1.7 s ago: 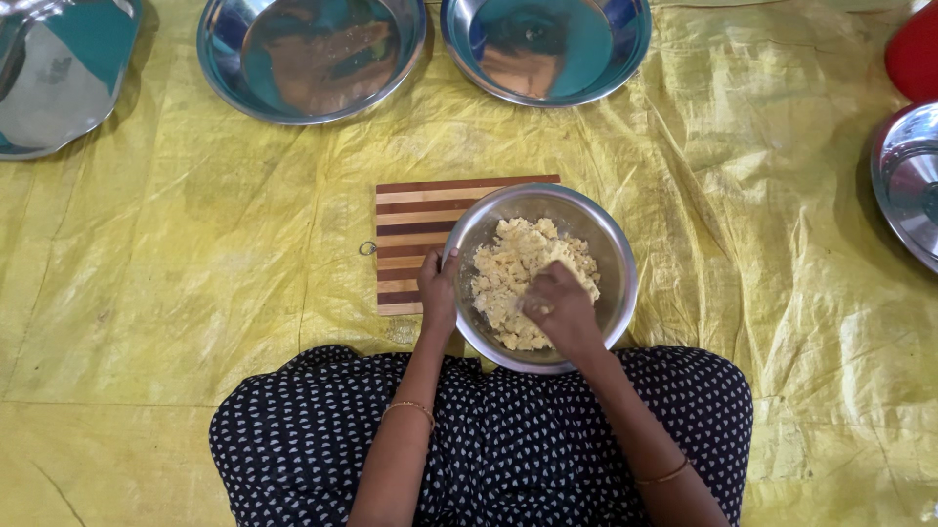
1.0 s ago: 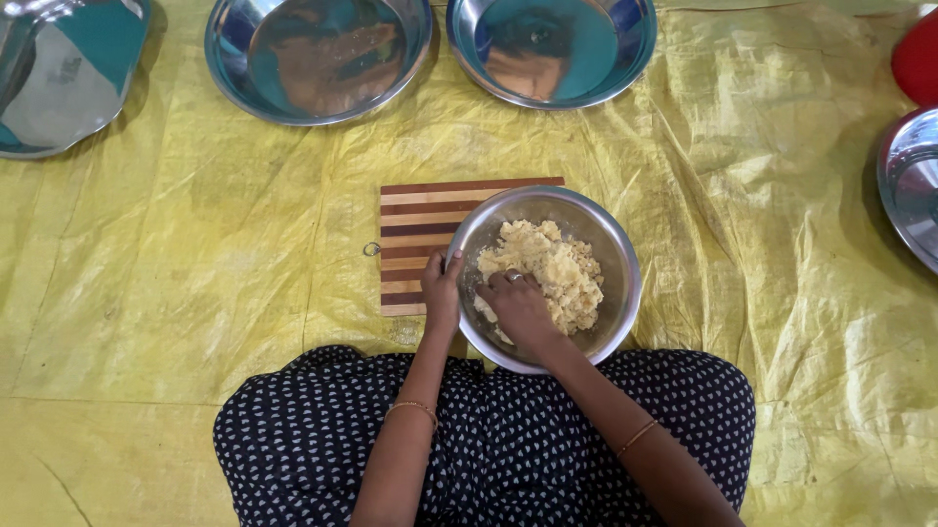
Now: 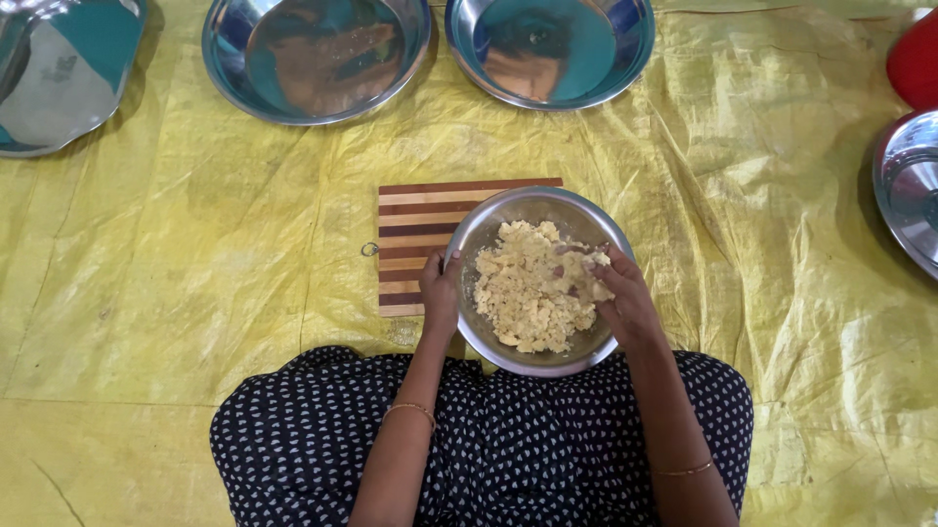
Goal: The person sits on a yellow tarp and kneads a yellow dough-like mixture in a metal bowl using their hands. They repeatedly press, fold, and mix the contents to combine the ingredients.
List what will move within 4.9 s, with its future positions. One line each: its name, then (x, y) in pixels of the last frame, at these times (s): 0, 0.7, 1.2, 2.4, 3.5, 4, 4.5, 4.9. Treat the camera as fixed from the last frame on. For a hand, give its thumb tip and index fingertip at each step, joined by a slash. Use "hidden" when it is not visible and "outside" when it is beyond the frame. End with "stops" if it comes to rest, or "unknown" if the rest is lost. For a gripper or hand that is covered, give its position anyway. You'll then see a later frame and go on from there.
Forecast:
right hand: (590, 267)/(583, 245) (563, 283)/(566, 267) (549, 275)/(562, 265) (530, 295)/(515, 285) (559, 342)/(583, 281) (567, 313)/(581, 289) (576, 303)/(581, 272) (573, 306)/(582, 273)

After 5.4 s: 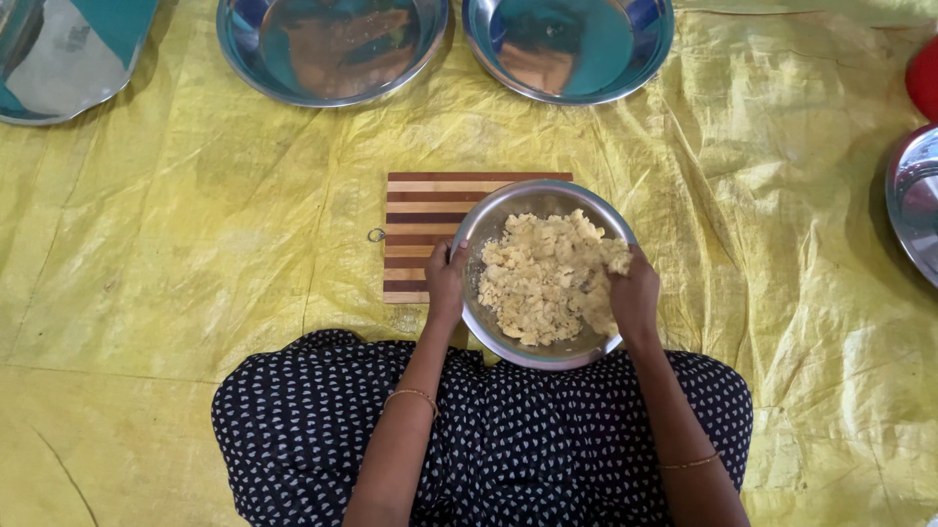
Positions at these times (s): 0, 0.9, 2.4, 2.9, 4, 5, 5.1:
right hand: (615, 272)/(622, 244) (528, 306)/(541, 272) (577, 274)/(581, 258) (559, 279)/(568, 273) (561, 274)/(571, 268) (551, 279)/(562, 274) (546, 273)/(546, 259)

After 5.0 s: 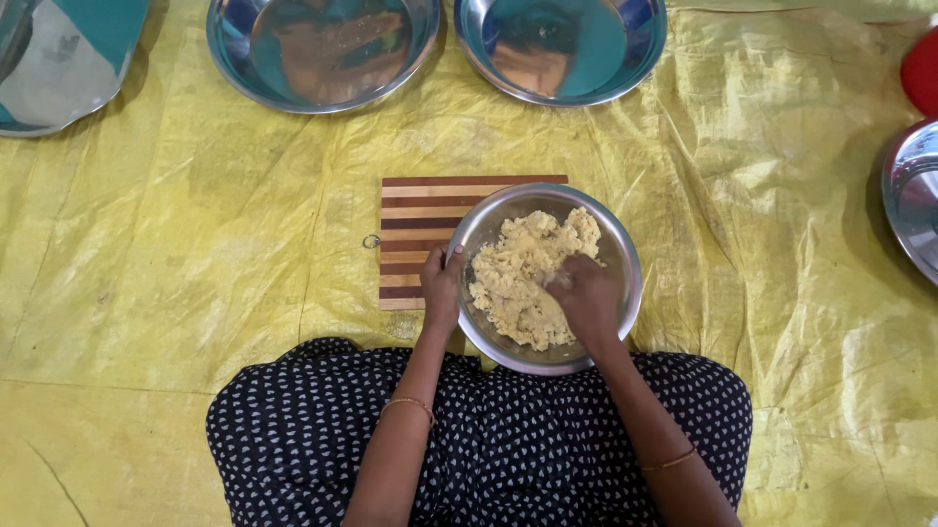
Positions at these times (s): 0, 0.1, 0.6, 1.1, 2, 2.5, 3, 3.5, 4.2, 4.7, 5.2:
right hand: (547, 282)/(558, 277) (542, 277)/(542, 262) (484, 233)/(518, 208) (468, 279)/(480, 253) (506, 346)/(501, 281) (518, 304)/(528, 274) (559, 288)/(556, 251) (544, 285)/(522, 273) (537, 260)/(579, 215) (552, 252)/(589, 215) (550, 256)/(567, 227)

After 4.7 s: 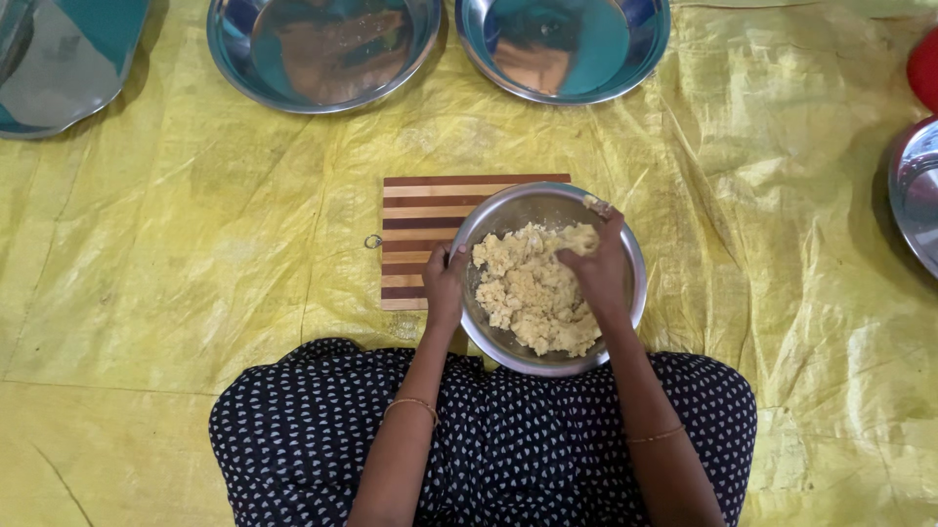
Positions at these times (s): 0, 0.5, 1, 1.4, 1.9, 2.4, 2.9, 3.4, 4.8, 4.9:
right hand: (556, 251)/(594, 213) (554, 255)/(571, 226) (575, 241)/(571, 242) (537, 268)/(553, 236) (569, 260)/(568, 244) (584, 257)/(583, 241) (596, 253)/(592, 239) (595, 255)/(608, 252) (550, 325)/(580, 276) (553, 320)/(582, 281)

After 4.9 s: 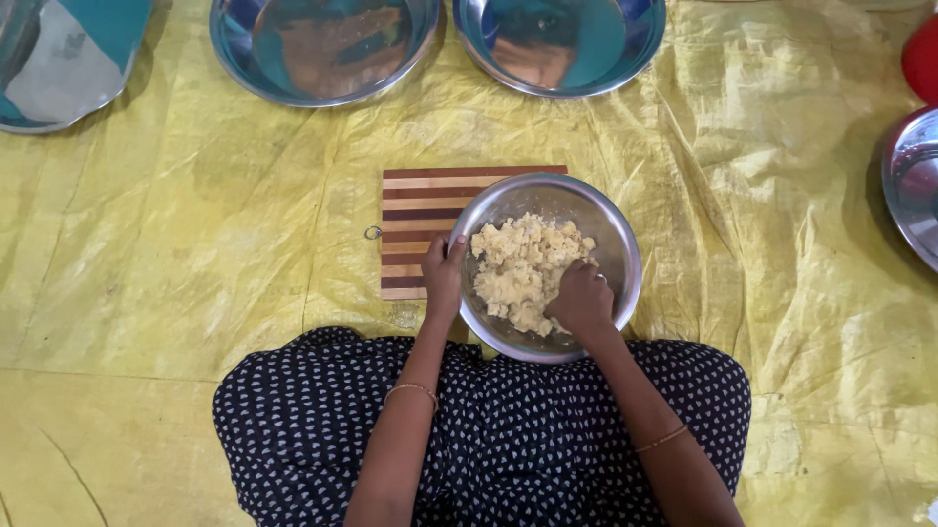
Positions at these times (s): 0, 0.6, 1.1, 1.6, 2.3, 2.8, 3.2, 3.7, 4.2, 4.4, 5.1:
right hand: (553, 308)/(581, 268) (569, 283)/(593, 254) (578, 273)/(584, 245) (564, 292)/(553, 273) (599, 266)/(594, 260) (588, 278)/(584, 263) (585, 273)/(581, 261) (581, 278)/(582, 268) (592, 274)/(590, 266) (595, 266)/(591, 266) (570, 293)/(569, 281)

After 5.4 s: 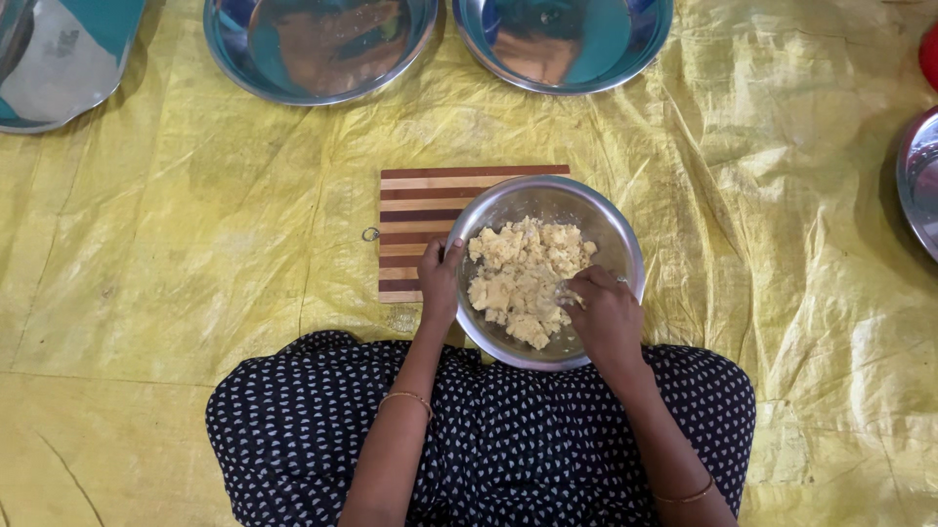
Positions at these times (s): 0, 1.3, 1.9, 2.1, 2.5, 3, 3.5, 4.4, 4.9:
right hand: (567, 303)/(568, 288) (587, 284)/(583, 282) (553, 230)/(565, 215) (528, 230)/(539, 226) (515, 235)/(534, 242) (532, 326)/(553, 247) (518, 316)/(555, 239) (549, 289)/(570, 242) (568, 274)/(571, 262)

